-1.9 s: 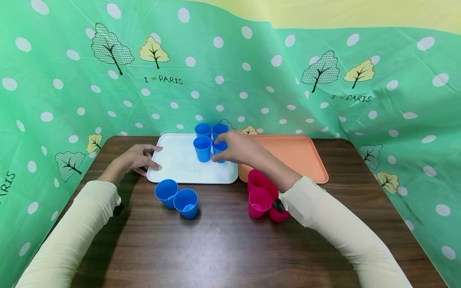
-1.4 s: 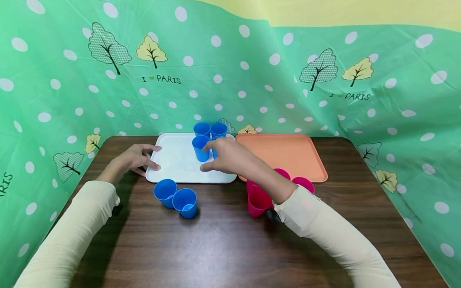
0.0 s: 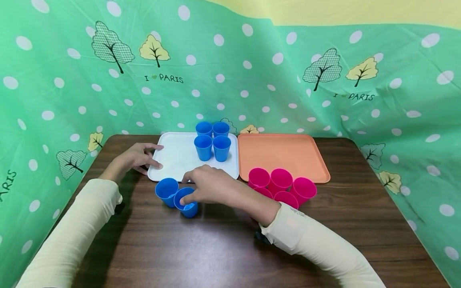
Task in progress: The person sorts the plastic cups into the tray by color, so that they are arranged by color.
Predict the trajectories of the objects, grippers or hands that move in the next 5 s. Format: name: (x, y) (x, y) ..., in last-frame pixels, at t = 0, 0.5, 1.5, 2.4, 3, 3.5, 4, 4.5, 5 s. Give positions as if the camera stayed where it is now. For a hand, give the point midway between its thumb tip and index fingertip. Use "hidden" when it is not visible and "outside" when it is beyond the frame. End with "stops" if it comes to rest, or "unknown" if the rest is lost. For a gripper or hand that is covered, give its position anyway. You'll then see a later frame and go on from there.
blue plastic cup: (187, 202) (187, 202) (188, 199) (195, 176) (200, 166) stops
right hand: (187, 195) (187, 197) (187, 199) (195, 174) (200, 163) (201, 161) (203, 160) (202, 160) (188, 170)

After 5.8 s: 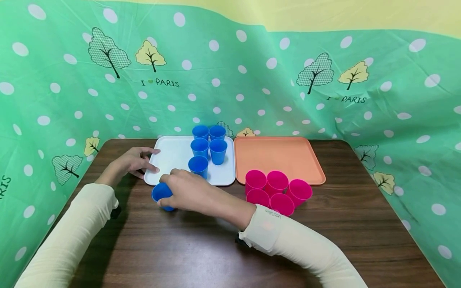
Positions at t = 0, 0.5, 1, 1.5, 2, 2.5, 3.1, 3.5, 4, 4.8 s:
blue plastic cup: (164, 196) (162, 196) (161, 197) (165, 199) (173, 201) (185, 198) (198, 191) (209, 183) (222, 171) (217, 170)
right hand: (166, 194) (163, 198) (163, 194) (167, 200) (176, 202) (187, 198) (201, 191) (212, 182) (224, 168) (221, 166)

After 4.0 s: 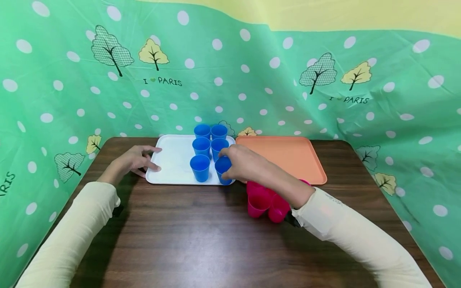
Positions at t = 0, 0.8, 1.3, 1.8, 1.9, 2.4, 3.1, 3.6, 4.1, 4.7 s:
left hand: (166, 160) (166, 160) (166, 161) (166, 159) (166, 160) (162, 154) (187, 136) (232, 150) (252, 161) (267, 169)
right hand: (226, 168) (223, 165) (224, 162) (241, 153) (248, 152) (287, 158) (323, 155) (323, 154) (320, 160) (321, 159)

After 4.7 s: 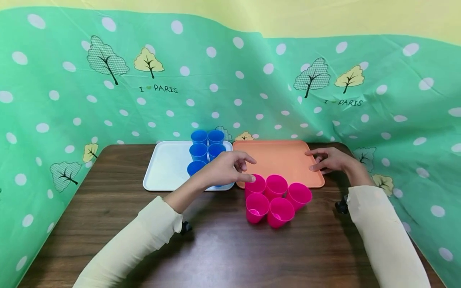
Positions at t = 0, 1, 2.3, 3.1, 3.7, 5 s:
pink plastic cup: (255, 185) (257, 183) (257, 170) (259, 153) (263, 143) (272, 140)
left hand: (262, 173) (273, 183) (274, 164) (271, 149) (274, 137) (281, 137)

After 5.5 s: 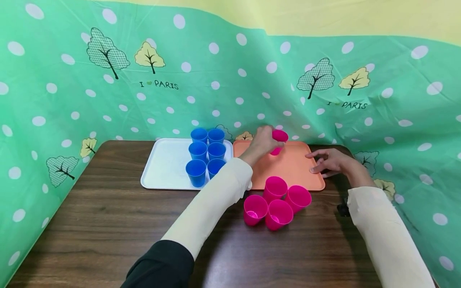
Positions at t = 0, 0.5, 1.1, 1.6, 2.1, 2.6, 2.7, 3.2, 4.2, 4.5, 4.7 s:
left hand: (287, 140) (288, 141) (286, 140) (279, 137) (289, 147) (295, 167) (295, 172) (293, 184) (292, 189) stops

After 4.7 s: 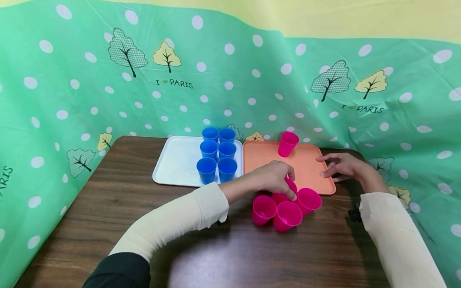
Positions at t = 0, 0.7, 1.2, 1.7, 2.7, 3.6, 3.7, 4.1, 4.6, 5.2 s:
pink plastic cup: (286, 190) (286, 189) (286, 182) (279, 172) (273, 153) (271, 143) (271, 143) (272, 142) (272, 140) hidden
left hand: (302, 192) (304, 188) (303, 179) (293, 170) (287, 149) (281, 139) (280, 138) (281, 138) (282, 133) (297, 144)

